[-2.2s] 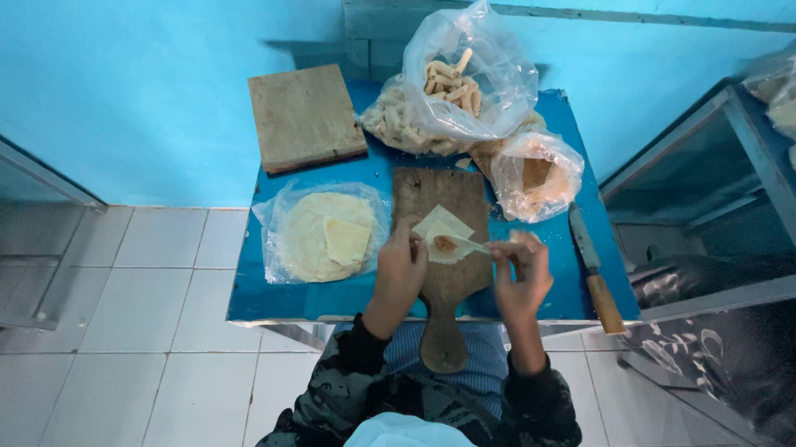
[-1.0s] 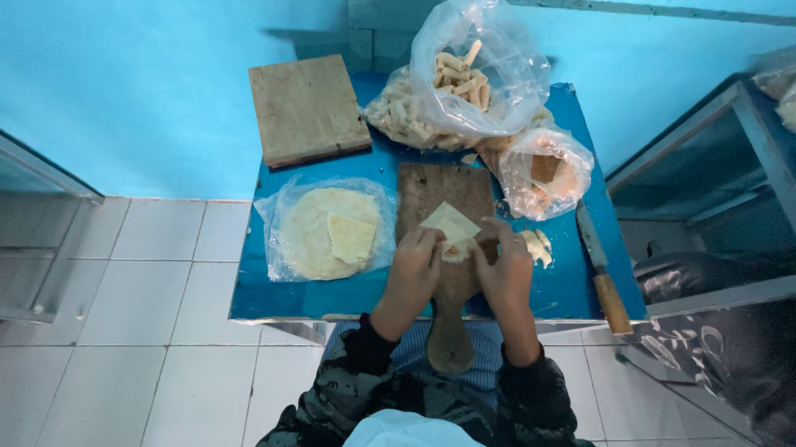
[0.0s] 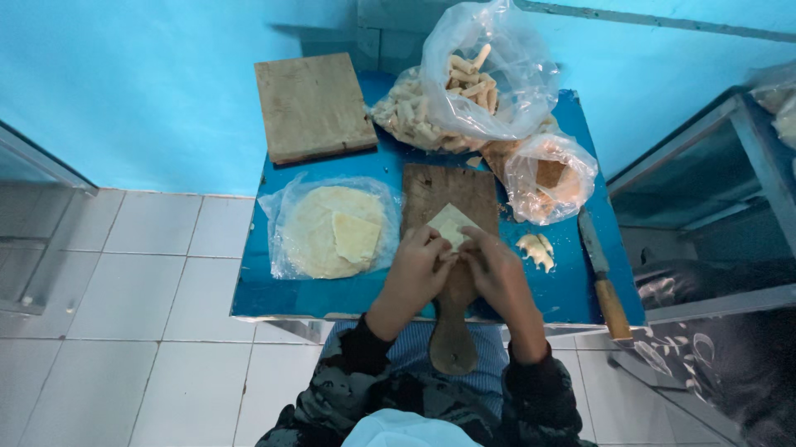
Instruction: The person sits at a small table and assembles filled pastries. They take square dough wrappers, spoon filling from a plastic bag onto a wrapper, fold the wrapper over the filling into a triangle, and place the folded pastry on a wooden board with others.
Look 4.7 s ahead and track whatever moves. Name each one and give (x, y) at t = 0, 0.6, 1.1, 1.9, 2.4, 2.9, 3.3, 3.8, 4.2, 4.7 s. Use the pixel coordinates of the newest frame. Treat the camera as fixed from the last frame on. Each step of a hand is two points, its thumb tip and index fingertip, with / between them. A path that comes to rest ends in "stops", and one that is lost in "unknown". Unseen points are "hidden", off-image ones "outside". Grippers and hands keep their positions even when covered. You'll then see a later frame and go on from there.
left hand: (449, 258)/(445, 249) (441, 272)/(440, 267) (441, 264)/(440, 261) (438, 260)/(438, 258) (439, 261)/(436, 254) (442, 266)/(439, 258) (441, 261)/(441, 255) (440, 253)/(440, 248) (438, 247)/(438, 228) (453, 255)/(441, 220)
right hand: (467, 255)/(467, 227) (462, 275)/(462, 253) (460, 271)/(457, 251) (461, 265)/(456, 240) (458, 268)/(454, 247) (463, 266)/(457, 235) (459, 265)/(456, 237) (460, 269)/(459, 243) (461, 245)/(466, 215) (461, 256)/(476, 216)

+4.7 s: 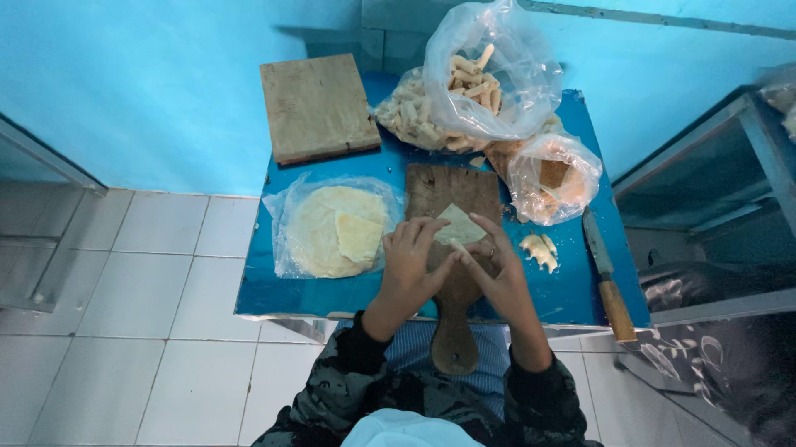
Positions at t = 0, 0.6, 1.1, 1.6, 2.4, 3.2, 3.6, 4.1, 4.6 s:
white plastic spoon: hidden hidden (557, 185) (557, 185) (548, 189) (478, 225) (477, 228) (581, 180) (551, 185)
left hand: (457, 255)/(444, 220) (431, 241)/(427, 206) (442, 226)/(437, 204) (435, 244)/(432, 212) (435, 232)/(430, 220) (435, 226)/(432, 212) stops
right hand: (465, 256)/(480, 217) (557, 154)/(575, 127) (552, 186)/(565, 166) (555, 180)/(581, 161) (582, 187)/(611, 169) (499, 225)/(505, 221) (499, 231)/(500, 230) (600, 199)/(613, 201) (566, 184)/(583, 177)

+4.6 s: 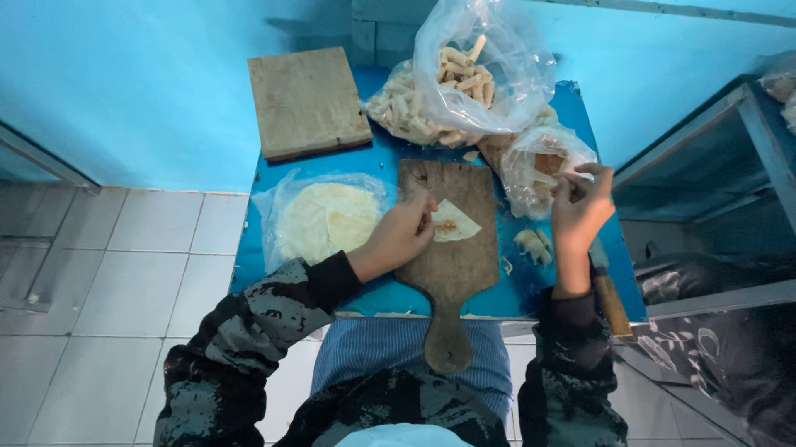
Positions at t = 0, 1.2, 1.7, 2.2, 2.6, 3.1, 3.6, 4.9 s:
white plastic spoon: (547, 179) (474, 211) (474, 210) (477, 211) (586, 183) hidden hidden hidden
left hand: (432, 224)/(431, 208) (431, 223)/(430, 207) (433, 223)/(431, 208) (433, 223)/(431, 208) (437, 219)/(438, 210) (439, 233)/(442, 225) stops
right hand: (562, 178)/(579, 170) (506, 210)/(518, 192) (511, 209)/(520, 194) (513, 207)/(524, 191) (617, 191)/(644, 184) (483, 231)/(488, 202) (468, 229)/(477, 194) (460, 231)/(461, 203)

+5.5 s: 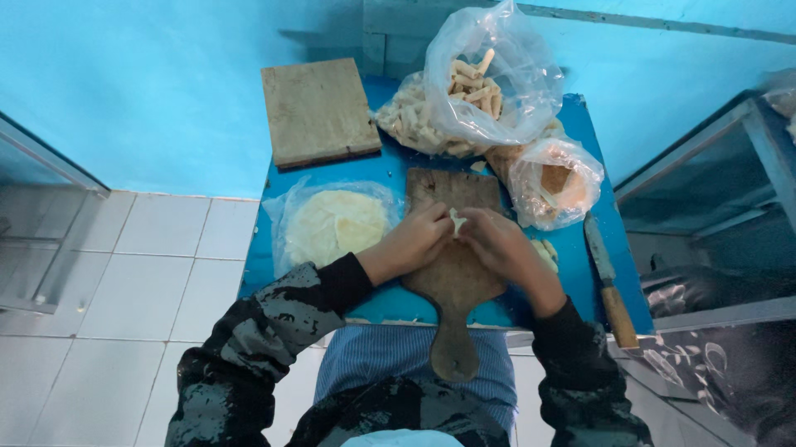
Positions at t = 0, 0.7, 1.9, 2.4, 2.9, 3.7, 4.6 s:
thin dough wrapper with filling: (456, 222) (452, 220) (450, 213) (445, 202) hidden hidden hidden
stack of cut dough wrappers: (357, 235) (357, 235) (357, 235) (357, 235) (362, 243) (443, 200) (419, 190)
left hand: (449, 239)/(449, 232) (443, 226)/(449, 222) (442, 218)/(446, 209) (393, 181)/(393, 174) (355, 236)/(350, 221) (446, 222)/(439, 195) (408, 176)/(414, 179)
right hand: (463, 238)/(461, 212) (467, 227)/(460, 199) (461, 226)/(456, 197) (460, 213)/(446, 180) (521, 132)/(542, 92) (452, 220)/(469, 183) (505, 196)/(527, 173)

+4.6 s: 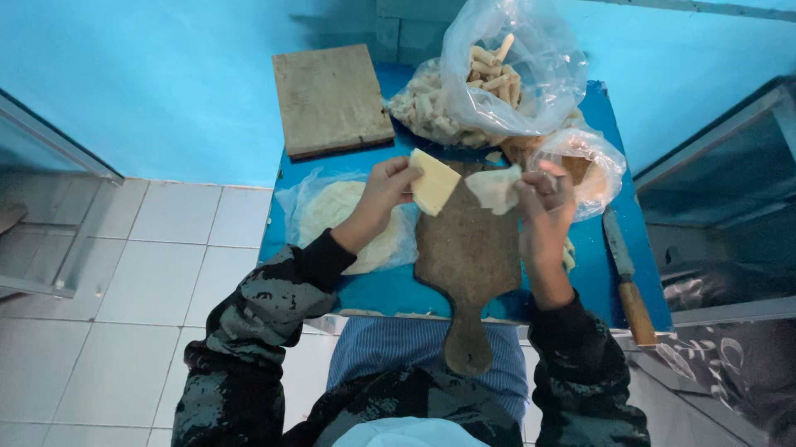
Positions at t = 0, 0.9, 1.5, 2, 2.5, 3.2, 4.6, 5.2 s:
stack of cut dough wrappers: (433, 181) (459, 196) (455, 196) (423, 172) (430, 178) (462, 199) (418, 215) (407, 216)
thin pale dough wrapper: (494, 189) (455, 218) stops
thin pale dough wrapper: hidden hidden hidden hidden hidden hidden (485, 201) (456, 219)
left hand: (421, 166)/(426, 169) (457, 209)/(459, 194) (455, 204)/(452, 196) (416, 163)/(421, 162) (428, 173)/(430, 174) (461, 209)/(459, 198) (432, 193)/(427, 178) (459, 208)/(459, 205)
right hand: (520, 187)/(543, 164) (463, 218)/(486, 184) (473, 211)/(487, 177) (493, 200)/(504, 174) (483, 221)/(488, 185) (473, 213)/(491, 179) (514, 196)/(538, 168) (471, 216)/(486, 180)

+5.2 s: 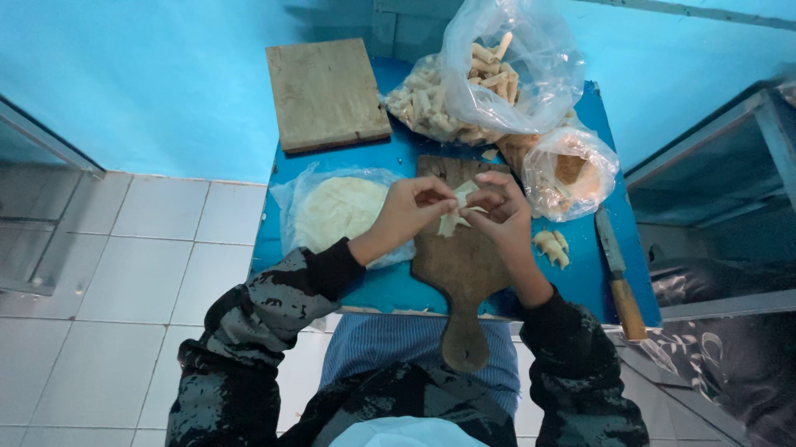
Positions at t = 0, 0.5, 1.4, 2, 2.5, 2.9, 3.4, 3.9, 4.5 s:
stack of cut dough wrappers: (408, 213) (399, 214) (399, 214) (399, 214) (399, 214) (399, 214) (399, 214) (404, 214) (439, 194)
thin pale dough wrapper: (453, 216) (474, 199) (458, 213) stops
thin pale dough wrapper: hidden (443, 193) (427, 178) (429, 179) (459, 205) (470, 226) (466, 229) stops
left hand: (453, 205)/(453, 202) (422, 171)/(427, 170) (410, 161)/(413, 162) (413, 164)/(414, 163) (457, 212)/(445, 187) (454, 226)/(454, 217) (441, 222)/(444, 212) (403, 221)/(400, 199) (430, 194)/(419, 180)
right hand: (465, 213)/(480, 178) (501, 196)/(513, 172) (477, 230)/(476, 202) (479, 229)/(480, 206) (474, 219)/(488, 192) (479, 232)/(486, 205) (477, 230)/(485, 204) (475, 208)/(485, 197) (461, 217)/(470, 192)

